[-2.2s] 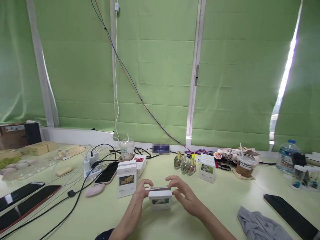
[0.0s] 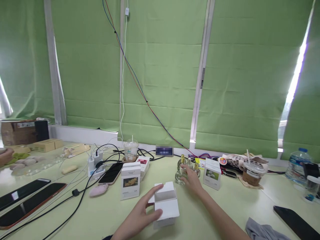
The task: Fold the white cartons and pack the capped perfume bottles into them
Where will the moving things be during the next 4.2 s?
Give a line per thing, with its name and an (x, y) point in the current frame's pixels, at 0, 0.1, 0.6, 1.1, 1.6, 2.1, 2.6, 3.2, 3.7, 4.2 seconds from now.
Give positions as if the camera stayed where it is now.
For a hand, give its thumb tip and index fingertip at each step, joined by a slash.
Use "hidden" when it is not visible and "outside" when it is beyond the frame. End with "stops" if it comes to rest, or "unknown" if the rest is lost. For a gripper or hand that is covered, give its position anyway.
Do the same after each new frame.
white carton with green floral picture: (165, 206) (165, 208) (165, 213) stops
round perfume bottle with silver cap: (181, 176) (181, 172) (167, 187) (165, 197) (165, 202) (166, 201) hidden hidden hidden hidden
left hand: (160, 211)/(163, 187) (160, 211)/(163, 187) (160, 209)/(160, 187) (169, 211)/(154, 178) (169, 210)/(153, 177) (166, 212)/(154, 182) (164, 210)/(160, 200) (164, 210)/(165, 197) (165, 211)/(164, 194) (164, 210)/(164, 197)
right hand: (184, 178)/(181, 167) (182, 174)/(183, 163) (171, 191)/(172, 172) (169, 203)/(166, 183) (171, 204)/(165, 199) (176, 197)/(173, 187) (174, 203)/(169, 207) (173, 207)/(171, 193) (171, 190)/(170, 196) (171, 192)/(174, 196)

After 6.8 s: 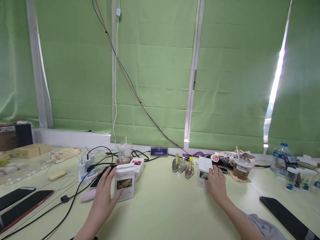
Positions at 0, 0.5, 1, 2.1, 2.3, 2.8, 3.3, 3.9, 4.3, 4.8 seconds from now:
white carton with yellow floral picture: (125, 185) (125, 187) (124, 187) (145, 209) (146, 211) (155, 207) (159, 206) (160, 207) (159, 212) (161, 212)
round perfume bottle with gold cap: (176, 165) (176, 165) (175, 165) (168, 175) (167, 175) (168, 174) (173, 169) (162, 178) (161, 191) (162, 194)
left hand: (121, 183)/(116, 167) (119, 183)/(116, 176) (119, 184)/(118, 185) (140, 201)/(141, 204) (143, 201)/(142, 202) (146, 204)/(154, 199) (151, 208)/(159, 195) (150, 206)/(152, 194) (161, 209)/(150, 180) (164, 207)/(150, 181)
right hand: (211, 179)/(209, 171) (186, 166)/(182, 158) (178, 163)/(175, 162) (166, 174)/(167, 170) (169, 176)/(165, 166) (172, 181)/(168, 166) (173, 175)/(177, 160) (165, 186)/(171, 163) (168, 202)/(163, 180) (169, 204)/(160, 187)

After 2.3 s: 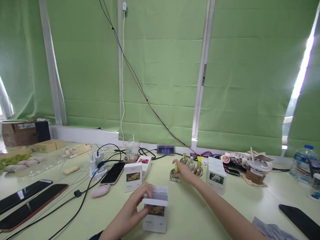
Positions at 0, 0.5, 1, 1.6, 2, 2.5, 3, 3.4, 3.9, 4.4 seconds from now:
white carton with yellow floral picture: (155, 212) (164, 209) (168, 207) (169, 208) (169, 214) stops
round perfume bottle with gold cap: (175, 175) (176, 174) (182, 170) (173, 181) (171, 194) (172, 198) (171, 200) (171, 202) (171, 204) (171, 205)
left hand: (152, 201)/(151, 203) (154, 204)/(163, 200) (159, 209)/(167, 196) (158, 206)/(161, 194) (170, 211)/(158, 179) (173, 209)/(158, 180) (171, 212)/(159, 181) stops
right hand: (177, 176)/(173, 164) (179, 180)/(175, 165) (181, 174)/(185, 159) (174, 187)/(179, 163) (177, 204)/(172, 181) (178, 206)/(169, 188) (178, 206)/(169, 191) (179, 205)/(168, 194) (180, 203)/(168, 199) (180, 204)/(169, 206)

